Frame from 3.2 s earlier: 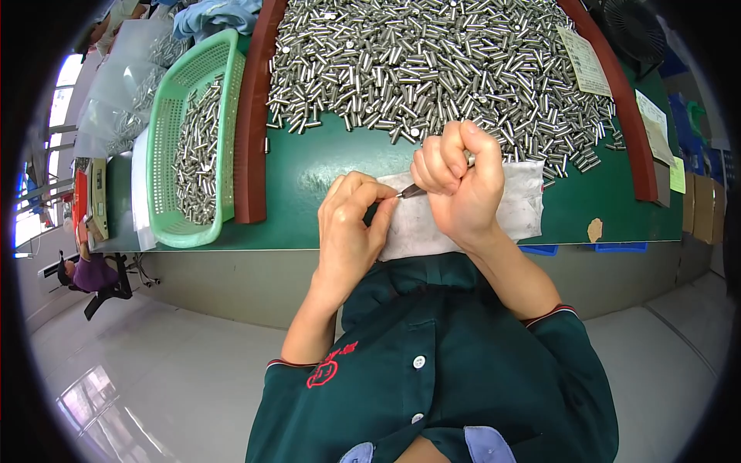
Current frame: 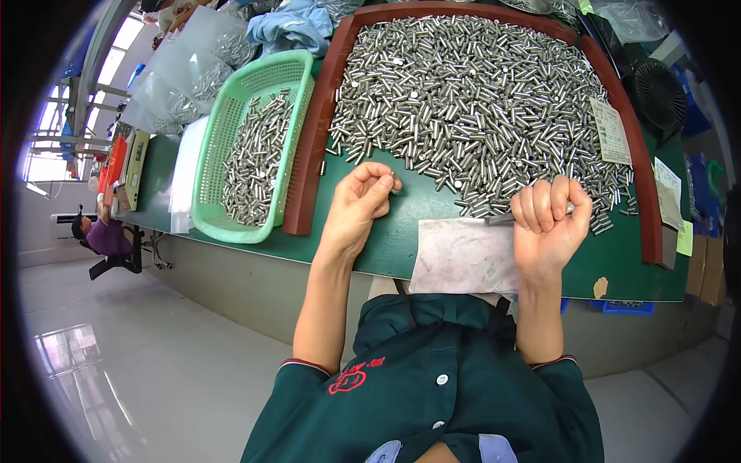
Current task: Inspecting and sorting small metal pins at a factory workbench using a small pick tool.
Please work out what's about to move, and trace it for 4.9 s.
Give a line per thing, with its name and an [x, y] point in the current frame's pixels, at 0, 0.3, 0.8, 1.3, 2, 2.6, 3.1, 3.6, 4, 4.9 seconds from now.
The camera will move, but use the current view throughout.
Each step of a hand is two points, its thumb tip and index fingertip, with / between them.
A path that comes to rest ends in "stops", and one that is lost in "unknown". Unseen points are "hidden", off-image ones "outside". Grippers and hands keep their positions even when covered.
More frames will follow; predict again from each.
flat metal pick tool: [505, 219] [504, 220] [461, 234] [459, 233] [452, 236] [489, 228] [484, 228] stops
small steel pin: [393, 177] [417, 205] [438, 234] [438, 235] [440, 239] [429, 223] [411, 208] [408, 207] [398, 216] hidden
left hand: [386, 176]/[388, 178] [412, 211]/[408, 211] [429, 238]/[423, 237] [427, 238]/[424, 235] [428, 239]/[426, 239] [421, 226]/[419, 223] [402, 204]/[414, 202] [401, 202]/[416, 200] [394, 190]/[404, 204] [435, 222]/[418, 221]
right hand: [572, 180]/[559, 216] [571, 181]/[558, 216] [507, 188]/[500, 225] [504, 184]/[497, 222] [474, 185]/[469, 228] [555, 183]/[542, 220] [550, 183]/[539, 220] stops

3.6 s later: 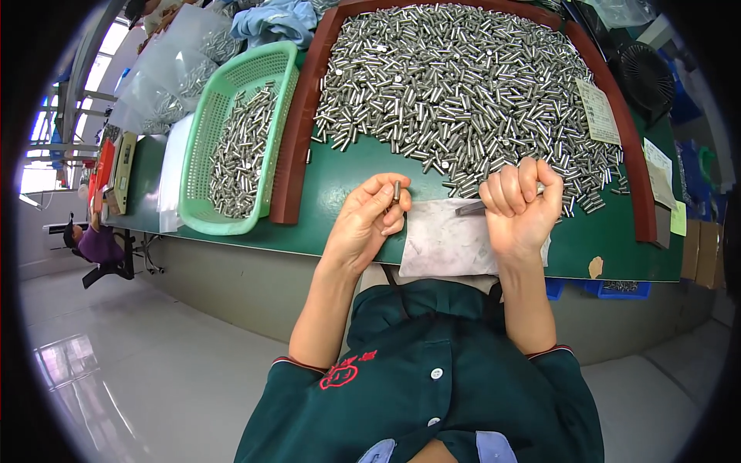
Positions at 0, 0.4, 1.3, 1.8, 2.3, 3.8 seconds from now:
flat metal pick tool: [475, 210] [476, 209] [473, 207] [453, 211] [451, 211] hidden
small steel pin: hidden hidden hidden [426, 214] [426, 214] [393, 193]
left hand: [388, 185]/[404, 183] [381, 173]/[391, 187] [424, 205]/[407, 205] [416, 219]/[411, 216] [415, 218]/[412, 215] [386, 169]/[395, 188]
right hand: [539, 162]/[530, 199] [539, 161]/[530, 199] [534, 159]/[527, 197] [493, 163]/[486, 203] [490, 160]/[483, 199] unknown

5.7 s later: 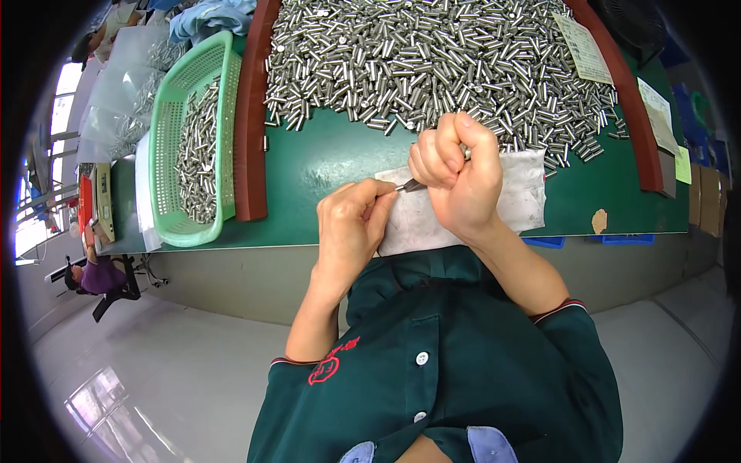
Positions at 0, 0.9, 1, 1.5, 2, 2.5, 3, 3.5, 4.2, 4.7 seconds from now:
flat metal pick tool: [417, 184] [468, 163] [466, 164] [455, 168] [442, 172] [428, 177] [437, 172] [436, 174] [442, 183] [435, 176]
small steel pin: [399, 188] [370, 169] [370, 167] hidden hidden hidden hidden hidden hidden hidden
small steel pin: hidden hidden hidden [391, 126] [392, 138] [399, 184] [383, 172] [364, 162] hidden hidden
left hand: [388, 196]/[383, 194] [362, 174]/[370, 171] [361, 171]/[372, 167] [379, 139]/[375, 147] [382, 144]/[378, 140] [388, 191]/[382, 186] [377, 179]/[374, 179] [356, 161]/[371, 149] [328, 151]/[345, 166] [355, 127]/[356, 141]
right hand: [456, 118]/[456, 166] [538, 106]/[530, 151] [538, 106]/[530, 150] unknown

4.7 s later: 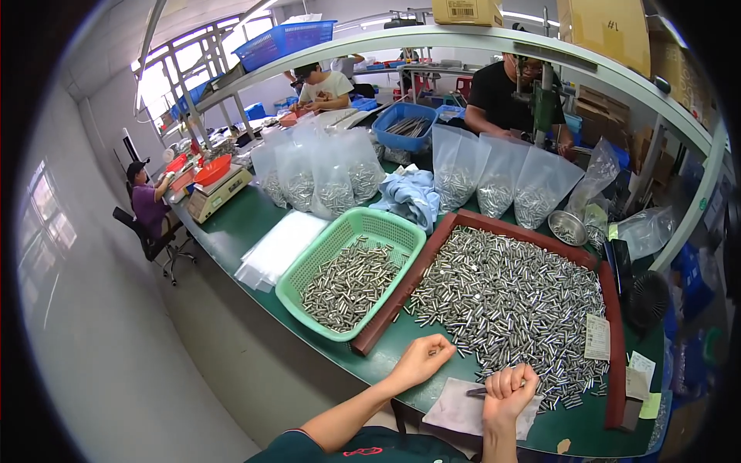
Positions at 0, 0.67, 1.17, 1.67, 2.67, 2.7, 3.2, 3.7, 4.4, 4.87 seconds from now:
small steel pin: hidden hidden hidden hidden [451, 361] [451, 361] [456, 392] [456, 392] [456, 393] [449, 371]
left hand: [454, 347]/[447, 354] [465, 353]/[447, 348] [464, 360]/[450, 353] [452, 357]/[444, 354] [447, 363]/[446, 363] [447, 364]/[446, 364] [449, 392]/[445, 391] [449, 393]/[445, 390] [450, 393]/[445, 391] [445, 371]/[447, 372]

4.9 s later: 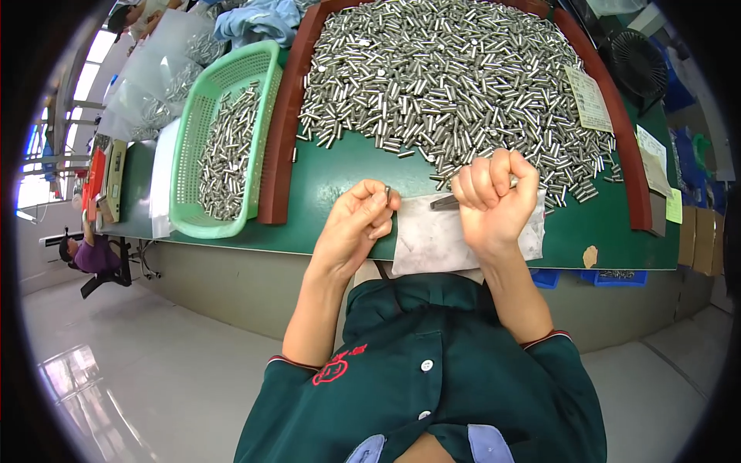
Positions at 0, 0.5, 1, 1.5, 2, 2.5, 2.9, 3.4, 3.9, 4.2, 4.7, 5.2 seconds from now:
flat metal pick tool: [448, 203] [447, 202] [446, 202] [447, 203] [444, 203] [437, 206] [435, 206] [431, 206] [426, 207] [441, 200] [461, 193] [461, 197]
small steel pin: hidden hidden hidden hidden [408, 211] [411, 212] [411, 210] [411, 210] [413, 210] [413, 211] [385, 186] hidden
left hand: [380, 196]/[385, 196] [376, 188]/[392, 179] [394, 155]/[391, 162] [401, 181]/[399, 175] [397, 220]/[397, 213] [400, 216]/[395, 212] [400, 216]/[395, 213] [401, 216]/[394, 212] [404, 215]/[397, 214] [405, 214]/[397, 214] [377, 186]/[386, 185] [212, 166]/[222, 152]

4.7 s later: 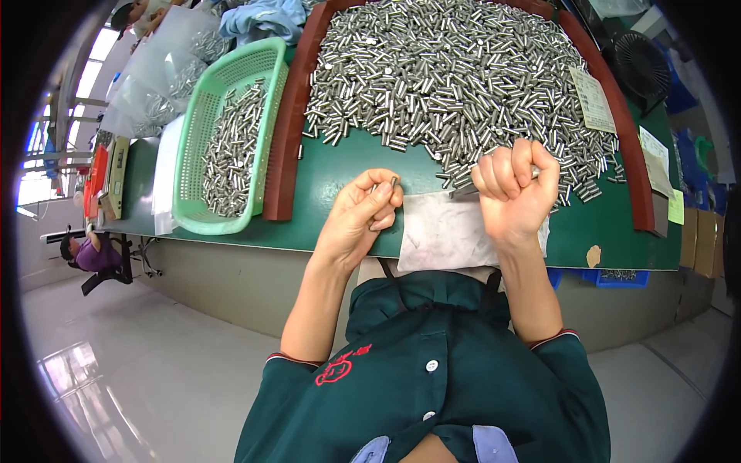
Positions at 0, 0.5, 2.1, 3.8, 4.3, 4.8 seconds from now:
left hand: [384, 184]/[393, 183] [218, 162]/[228, 147] [388, 165]/[396, 161] [381, 162]/[371, 159] [378, 162]/[380, 153] [379, 167]/[383, 161]

